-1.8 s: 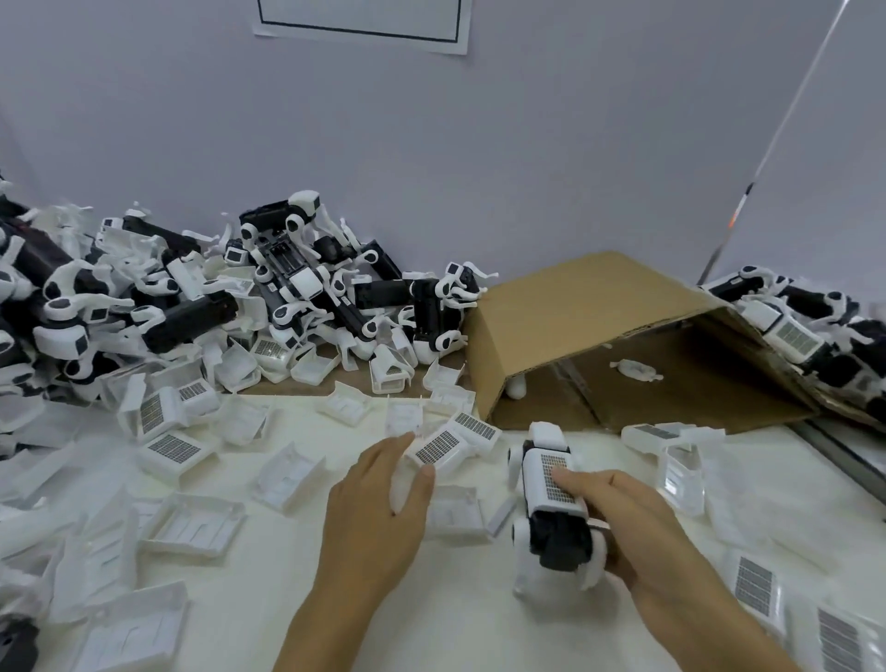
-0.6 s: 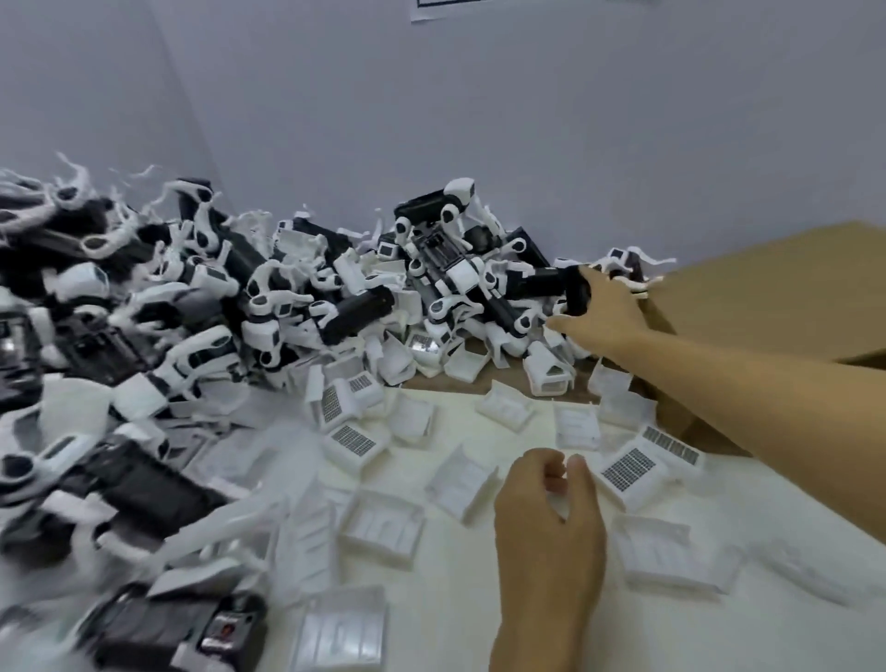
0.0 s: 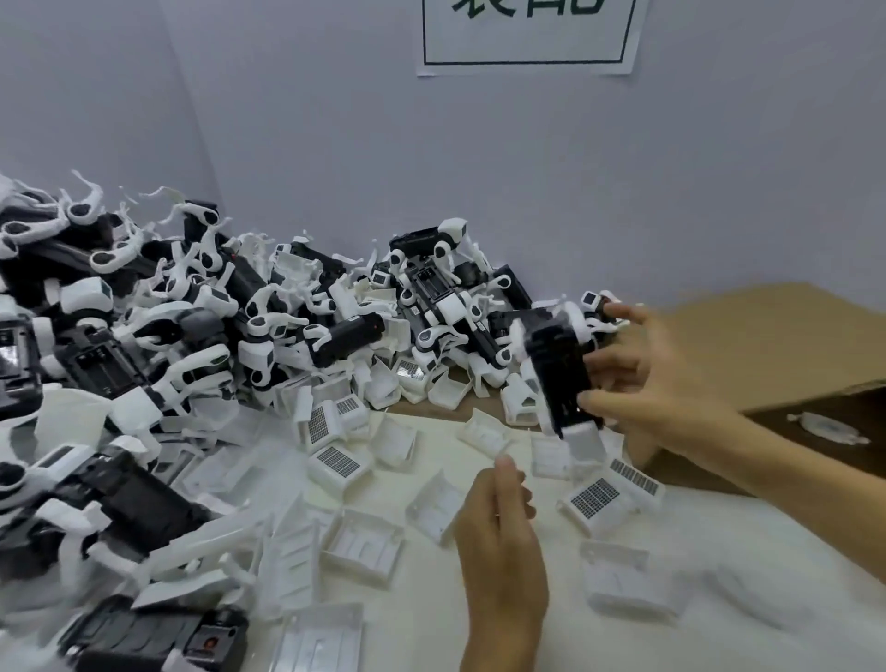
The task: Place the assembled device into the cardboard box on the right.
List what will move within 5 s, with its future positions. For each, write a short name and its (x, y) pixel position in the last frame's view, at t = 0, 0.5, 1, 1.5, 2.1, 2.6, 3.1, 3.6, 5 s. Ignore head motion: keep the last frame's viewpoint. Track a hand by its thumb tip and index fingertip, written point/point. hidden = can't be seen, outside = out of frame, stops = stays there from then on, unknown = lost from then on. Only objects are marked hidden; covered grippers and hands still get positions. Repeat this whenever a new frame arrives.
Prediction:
black and white robot dog body: (559, 371) (722, 572) (744, 543) (737, 556) (771, 607) (813, 625) (698, 570) stops
left hand: (509, 459)/(541, 497) (695, 558)/(685, 583) (702, 562)/(666, 504) (705, 548)/(689, 503) (653, 590)/(692, 505) (710, 585)/(704, 515) (642, 516)/(689, 520) (621, 507)/(697, 526) (619, 505)/(685, 518)
right hand: (580, 403)/(598, 315) (707, 548)/(651, 544) (730, 646)/(691, 557) (710, 659)/(736, 559) (685, 671)/(723, 507) (789, 609)/(759, 550) outside/(682, 590) (676, 660)/(691, 638) (681, 668)/(690, 638)

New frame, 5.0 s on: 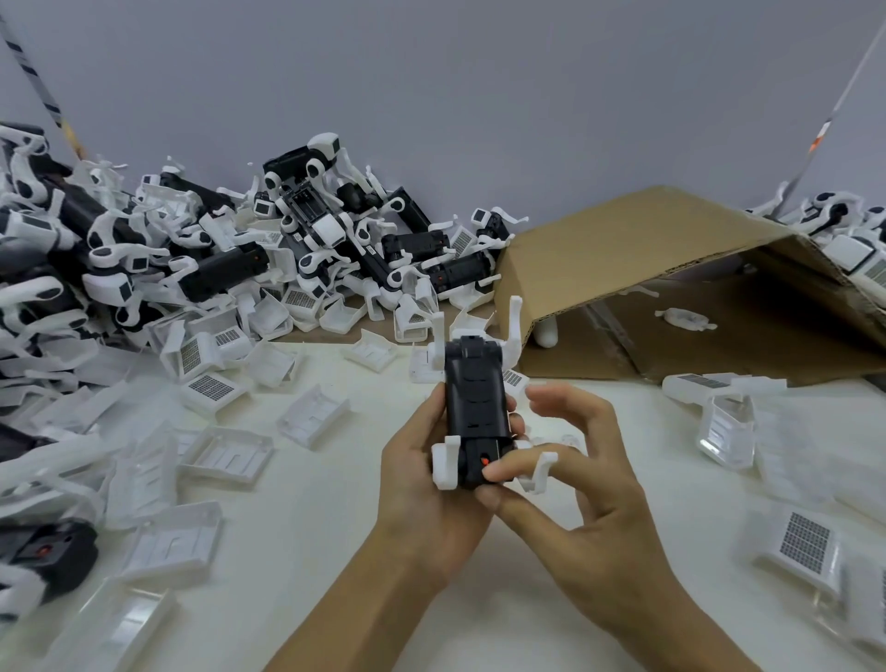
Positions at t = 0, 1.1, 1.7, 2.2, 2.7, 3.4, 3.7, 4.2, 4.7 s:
black and white robot dog body: (476, 407) (566, 400) (549, 398) (532, 396) (534, 414) (537, 428) (537, 414) (526, 414) (542, 436)
white grille cover: (313, 416) hidden (487, 402) (507, 402) (524, 437) (543, 439) (568, 421) (555, 415) (554, 446)
white grille cover: (226, 454) (220, 450) (269, 408) stops
left hand: (454, 382)/(516, 388) (352, 426)/(339, 376) (509, 417)/(491, 366) (532, 414)/(510, 373) (573, 467)/(527, 407) (533, 427)/(541, 395) (522, 417)/(533, 390) (513, 414)/(524, 388) (553, 442)/(554, 402)
right hand: (481, 501)/(481, 473) (549, 432)/(527, 412) (556, 406)/(514, 392) (541, 422)/(517, 383) (539, 404)/(506, 409) (567, 411)/(522, 428) (550, 410)/(556, 386) (537, 427)/(534, 364) (575, 414)/(532, 418)

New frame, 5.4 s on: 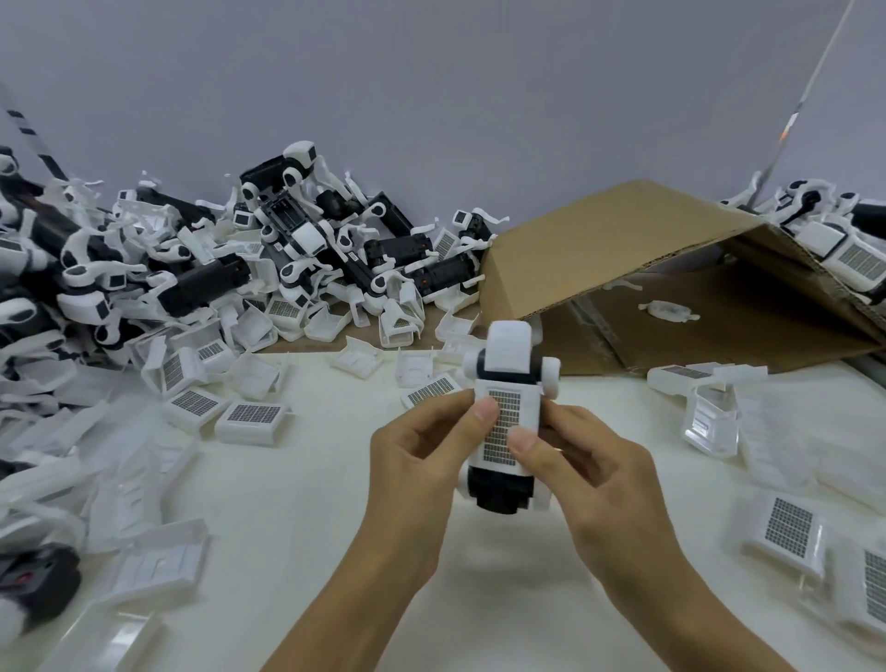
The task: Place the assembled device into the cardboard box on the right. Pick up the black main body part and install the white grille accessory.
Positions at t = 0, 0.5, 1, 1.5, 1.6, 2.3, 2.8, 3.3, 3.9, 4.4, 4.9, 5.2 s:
black and white robot dog body: (507, 420) (529, 426) (536, 433) (783, 274) outside hidden hidden hidden hidden hidden hidden hidden
black and white robot dog body: (293, 222) (293, 222) (286, 210) (479, 307) (495, 325) (471, 426) (525, 392) (487, 394) (540, 414) (519, 371) (496, 385) (493, 384)
white grille cover: (504, 427) (525, 430) (535, 439) (791, 231) outside hidden hidden hidden hidden hidden hidden hidden
left hand: (493, 408)/(498, 387) (345, 295)/(335, 271) (317, 267)/(318, 255) (507, 369)/(489, 380) (510, 382)/(496, 396) (422, 380)/(379, 328) (518, 398)/(477, 368) (522, 416)/(505, 358) (538, 466)/(495, 320) (515, 403)/(489, 359) (470, 386)/(530, 378) (466, 390)/(523, 373)
right hand: (519, 433)/(512, 394) (512, 446)/(555, 437) (532, 448)/(567, 449) (790, 231)/(764, 254) outside (481, 474)/(484, 420) (526, 450)/(546, 393) (482, 474)/(529, 367) (507, 462)/(546, 384) (680, 383)/(568, 388) (498, 474)/(502, 435) (493, 473)/(498, 457)

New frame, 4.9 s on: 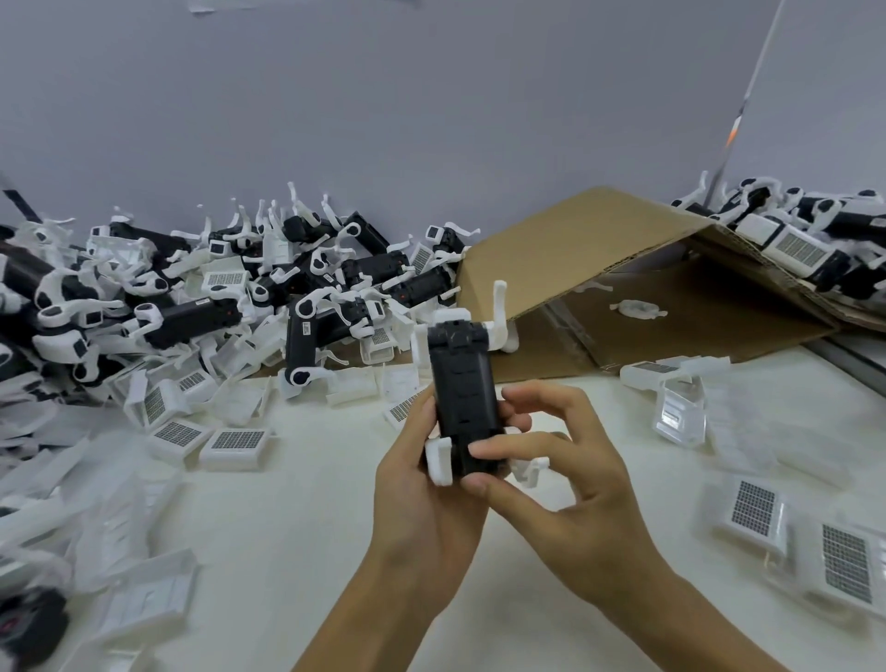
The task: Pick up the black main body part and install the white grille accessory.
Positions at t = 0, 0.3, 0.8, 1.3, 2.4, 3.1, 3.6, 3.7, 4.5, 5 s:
black and white robot dog body: (464, 395) (461, 394) (462, 394) (490, 404) (516, 396) (510, 389) (509, 415) (503, 422) (488, 436) (525, 419)
white grille cover: (237, 448) (237, 448) (237, 448) (237, 448) (486, 387) (490, 391) (488, 412) (483, 422) (456, 435) (483, 392)
left hand: (441, 397)/(498, 385) (438, 401)/(492, 381) (443, 402)/(494, 383) (466, 373)/(479, 366) (504, 430)/(475, 381) (514, 424)/(488, 368) (516, 426)/(504, 385) (509, 420)/(505, 395) (520, 418)/(495, 421) (497, 425)/(448, 367)
right hand: (470, 480)/(471, 442) (465, 480)/(469, 464) (467, 481)/(470, 464) (506, 409)/(485, 394) (524, 424)/(512, 375) (525, 406)/(510, 372) (511, 420)/(504, 385) (519, 425)/(506, 383) (498, 435)/(501, 406) (544, 419)/(522, 394)

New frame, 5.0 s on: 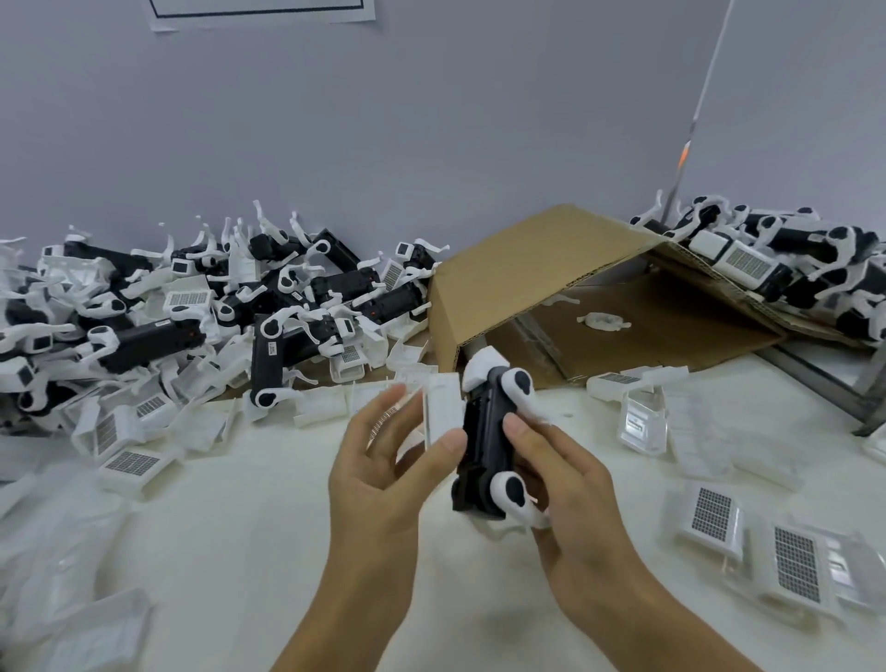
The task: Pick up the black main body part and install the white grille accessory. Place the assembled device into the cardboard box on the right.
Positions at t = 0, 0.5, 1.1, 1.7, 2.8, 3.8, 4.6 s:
black and white robot dog body: (489, 436) (486, 434) (477, 444) (498, 470) (456, 458) hidden hidden
black and white robot dog body: (267, 364) (267, 364) (267, 364) (267, 364) (279, 372) (426, 395) (407, 442)
white grille cover: (442, 413) (467, 448) (465, 455) (501, 479) (442, 441) hidden hidden
left hand: (459, 444)/(413, 386) (473, 446)/(455, 393) (510, 444)/(463, 410) (485, 457)/(506, 447) (322, 397)/(250, 365) (425, 440)/(351, 306) (435, 410)/(443, 424)
right hand: (506, 436)/(486, 411) (495, 427)/(484, 402) (509, 427)/(473, 418) (510, 431)/(500, 459) (460, 460)/(446, 446) (494, 410)/(507, 322) (403, 509)/(419, 447)

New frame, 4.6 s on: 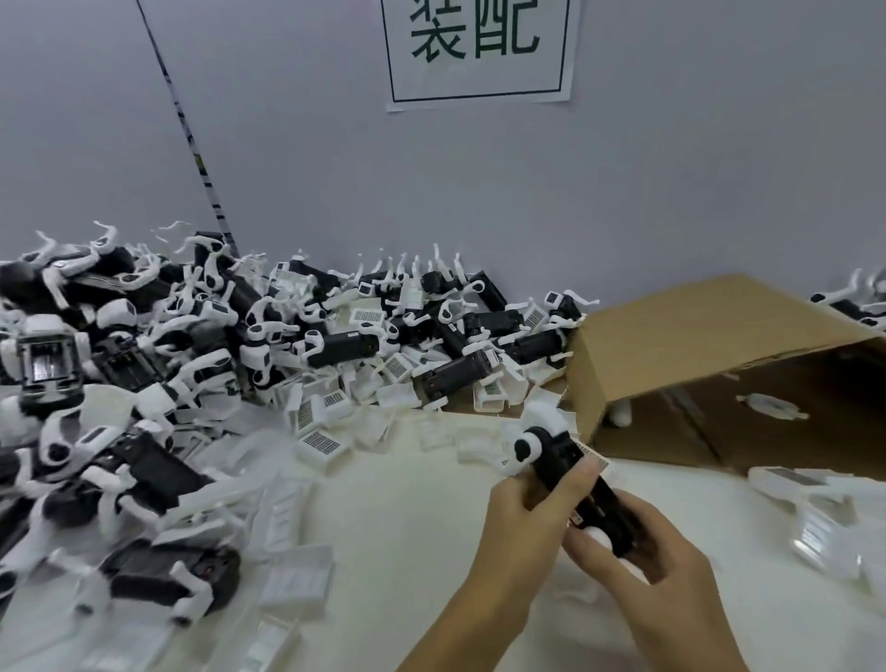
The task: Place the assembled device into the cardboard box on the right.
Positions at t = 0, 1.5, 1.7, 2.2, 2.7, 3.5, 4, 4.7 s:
black and white robot dog body: (579, 488) (536, 452) (560, 465) (567, 469) (568, 471) (556, 469) (631, 515) (643, 498)
left hand: (598, 464)/(599, 478) (512, 426)/(551, 423) (523, 430)/(591, 443) (533, 437)/(605, 458) (526, 443)/(599, 459) (538, 441)/(583, 452) (564, 445)/(579, 488) (525, 497)/(519, 447)
right hand: (565, 548)/(577, 494) (584, 574)/(630, 453) (554, 593)/(565, 493) (567, 565)/(574, 511) (566, 565)/(569, 522) (582, 547)/(577, 499) (584, 538)/(585, 520) (633, 493)/(625, 493)

